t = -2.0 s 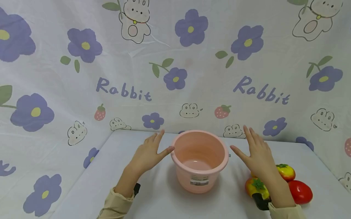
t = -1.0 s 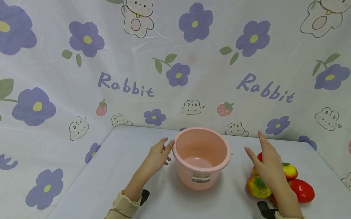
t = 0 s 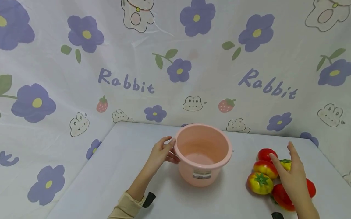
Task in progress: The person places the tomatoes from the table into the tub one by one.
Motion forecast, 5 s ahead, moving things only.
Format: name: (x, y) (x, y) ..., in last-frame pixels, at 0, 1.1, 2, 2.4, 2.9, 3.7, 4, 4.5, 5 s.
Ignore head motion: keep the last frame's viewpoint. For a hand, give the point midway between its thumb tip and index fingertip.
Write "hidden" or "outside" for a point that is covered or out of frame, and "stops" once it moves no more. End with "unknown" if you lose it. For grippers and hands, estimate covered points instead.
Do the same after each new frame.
red and yellow tomato: (310, 188) (310, 188) (310, 188) (310, 188) (302, 187) (307, 178) (303, 172) (293, 159) (278, 147)
right hand: (275, 145) (305, 167) (306, 175) (300, 173) (299, 173) (305, 162) (303, 156) (292, 143) (277, 133)

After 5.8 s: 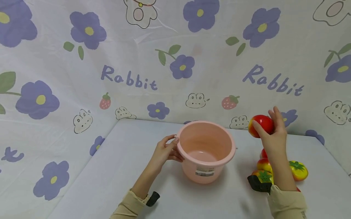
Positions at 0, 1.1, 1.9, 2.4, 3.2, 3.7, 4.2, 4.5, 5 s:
red and yellow tomato: (261, 127) (233, 110) (209, 109) (197, 113) (212, 158) stops
right hand: (260, 114) (232, 100) (208, 97) (196, 101) unknown

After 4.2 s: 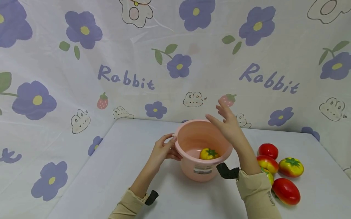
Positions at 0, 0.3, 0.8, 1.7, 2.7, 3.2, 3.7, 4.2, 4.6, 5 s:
red and yellow tomato: (291, 167) (291, 167) (291, 167) (291, 167) (291, 167) (295, 170) (304, 174) (309, 173) (308, 172) (305, 169)
right hand: (213, 108) (219, 110) (230, 114) (250, 127) (277, 147) (290, 156) (305, 163) (309, 167) (307, 166) unknown

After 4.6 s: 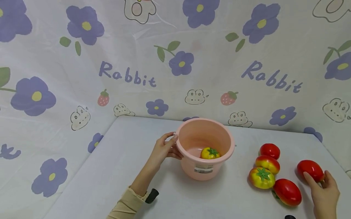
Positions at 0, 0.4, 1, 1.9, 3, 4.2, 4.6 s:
red and yellow tomato: (310, 172) (307, 169) (302, 166) (288, 144) (256, 119) (218, 102) (209, 101)

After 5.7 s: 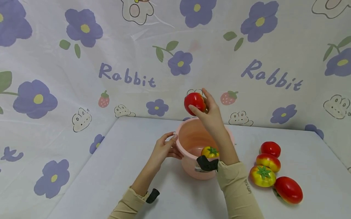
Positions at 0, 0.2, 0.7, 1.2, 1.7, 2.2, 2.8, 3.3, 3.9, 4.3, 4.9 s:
red and yellow tomato: (195, 111) (193, 113) (196, 149) stops

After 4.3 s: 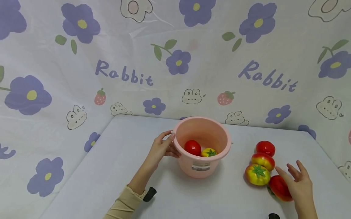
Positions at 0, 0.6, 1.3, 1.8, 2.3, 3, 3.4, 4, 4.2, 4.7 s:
red tomato: (281, 188) (280, 188) (285, 182) (279, 165) (258, 142) (238, 123) (225, 119) (210, 114) (205, 114) (198, 115)
right hand: (282, 157) (281, 159) (286, 154) (278, 139) (258, 119) (237, 102) (223, 98) (206, 94) (202, 94) (195, 95)

